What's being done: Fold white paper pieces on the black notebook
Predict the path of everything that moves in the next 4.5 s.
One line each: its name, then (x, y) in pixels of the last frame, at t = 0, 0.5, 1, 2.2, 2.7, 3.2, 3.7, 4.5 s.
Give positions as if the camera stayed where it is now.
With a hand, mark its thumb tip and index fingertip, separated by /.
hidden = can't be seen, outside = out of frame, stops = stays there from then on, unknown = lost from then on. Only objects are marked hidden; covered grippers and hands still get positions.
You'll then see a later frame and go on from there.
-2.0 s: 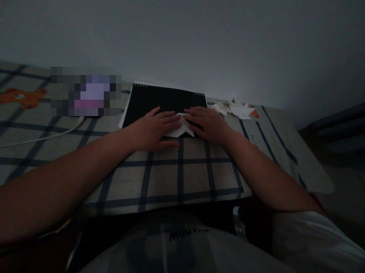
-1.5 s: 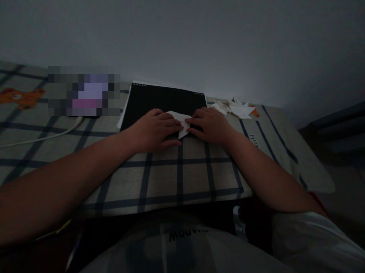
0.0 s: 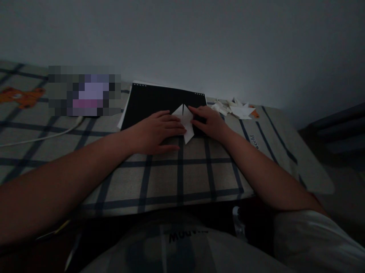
left hand: (177, 146)/(187, 135) (178, 145)/(184, 132) (178, 137)/(180, 127) (180, 145)/(184, 128) (180, 146)/(185, 128) (180, 145)/(184, 129) (176, 145)/(186, 130) (176, 139)/(180, 128)
right hand: (191, 122)/(182, 109) (191, 117)/(189, 119) (193, 122)/(188, 122) (188, 132)/(186, 134) (190, 133)/(186, 134) (193, 129)/(196, 135) (192, 126)/(184, 123) (190, 122)/(184, 114)

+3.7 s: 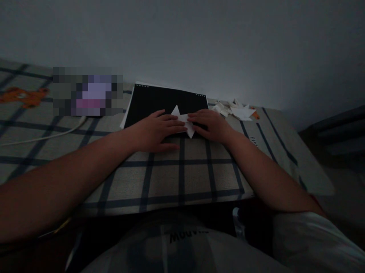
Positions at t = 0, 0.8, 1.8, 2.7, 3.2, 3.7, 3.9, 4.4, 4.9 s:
white folded paper pinwheel: (183, 121) (185, 126) (186, 116) (242, 99) (236, 106) (235, 104) (238, 105) (239, 108) (239, 108)
left hand: (178, 145)/(187, 130) (178, 139)/(181, 129) (178, 129)/(178, 128) (224, 104)/(226, 103) (238, 125)/(236, 118) (238, 127)/(235, 116) (233, 130)/(234, 119) (172, 135)/(171, 118) (161, 130)/(160, 124)
right hand: (193, 126)/(185, 124) (191, 123)/(185, 115) (193, 114)/(192, 113) (244, 101)/(245, 100) (241, 111)/(236, 109) (241, 110)/(234, 110) (245, 107)/(239, 105) (194, 118)/(188, 115) (174, 135)/(168, 123)

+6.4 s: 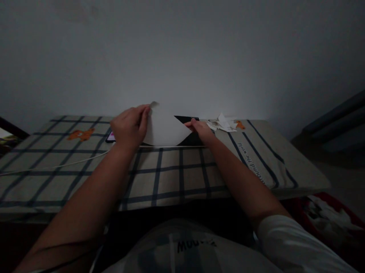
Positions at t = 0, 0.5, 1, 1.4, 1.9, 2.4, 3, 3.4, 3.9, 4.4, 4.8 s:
white paper sheet: (164, 127) (173, 114) (179, 130) (179, 130) (180, 130) (177, 131) (176, 129) (175, 130) stops
left hand: (148, 110)/(150, 109) (155, 125)/(160, 125) (163, 135)/(167, 129) (169, 143)/(167, 131) (173, 150)/(172, 130) (180, 145)/(176, 143) (174, 140)/(174, 142) (173, 138)/(169, 141) (179, 148)/(183, 138) (180, 153)/(182, 139) (180, 150)/(180, 138)
right hand: (183, 123)/(181, 130) (197, 119)/(194, 120) (187, 145)/(185, 145) (189, 145)/(186, 144) (189, 145)/(185, 144) (189, 145)/(185, 142) (189, 142)/(186, 142) (189, 140)/(188, 142) (187, 136)/(185, 135) (192, 135)/(185, 128) (191, 139)/(181, 133)

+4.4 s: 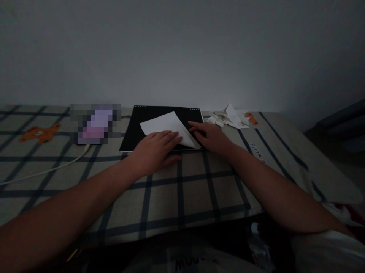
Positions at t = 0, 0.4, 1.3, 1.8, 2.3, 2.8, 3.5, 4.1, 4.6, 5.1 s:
left hand: (178, 157)/(180, 138) (177, 153)/(177, 137) (176, 154)/(177, 136) (172, 148)/(178, 136) (172, 149)/(178, 136) (173, 149)/(178, 136) (173, 145)/(177, 135) stops
right hand: (193, 133)/(184, 124) (192, 139)/(179, 130) (191, 153)/(184, 128) (194, 153)/(187, 133) (195, 153)/(187, 132) (195, 152)/(188, 134) (191, 147)/(184, 147) (191, 144)/(182, 138) stops

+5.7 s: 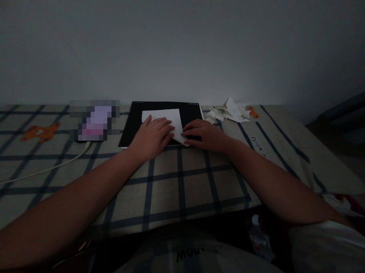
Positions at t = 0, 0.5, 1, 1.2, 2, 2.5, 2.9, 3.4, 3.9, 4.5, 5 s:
right hand: (184, 142)/(179, 137) (184, 139)/(178, 133) (187, 135)/(183, 132) (186, 136)/(184, 135) (185, 139)/(177, 138) (185, 138)/(174, 134) (184, 137)/(175, 131) (183, 136)/(177, 129) (183, 136)/(176, 127) (188, 122)/(178, 117) (182, 118)/(176, 115)

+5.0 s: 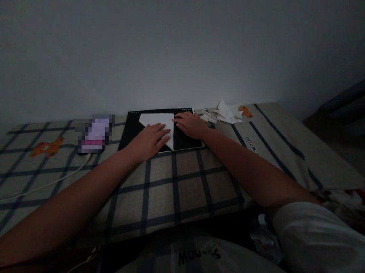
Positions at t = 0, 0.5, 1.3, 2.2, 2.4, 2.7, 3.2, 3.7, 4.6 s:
right hand: (177, 123)/(171, 121) (177, 122)/(173, 120) (179, 125)/(174, 119) (181, 125)/(173, 120) (181, 125)/(174, 123) (181, 125)/(175, 124) (181, 125)/(175, 124) (181, 124)/(175, 123) (182, 124)/(171, 113)

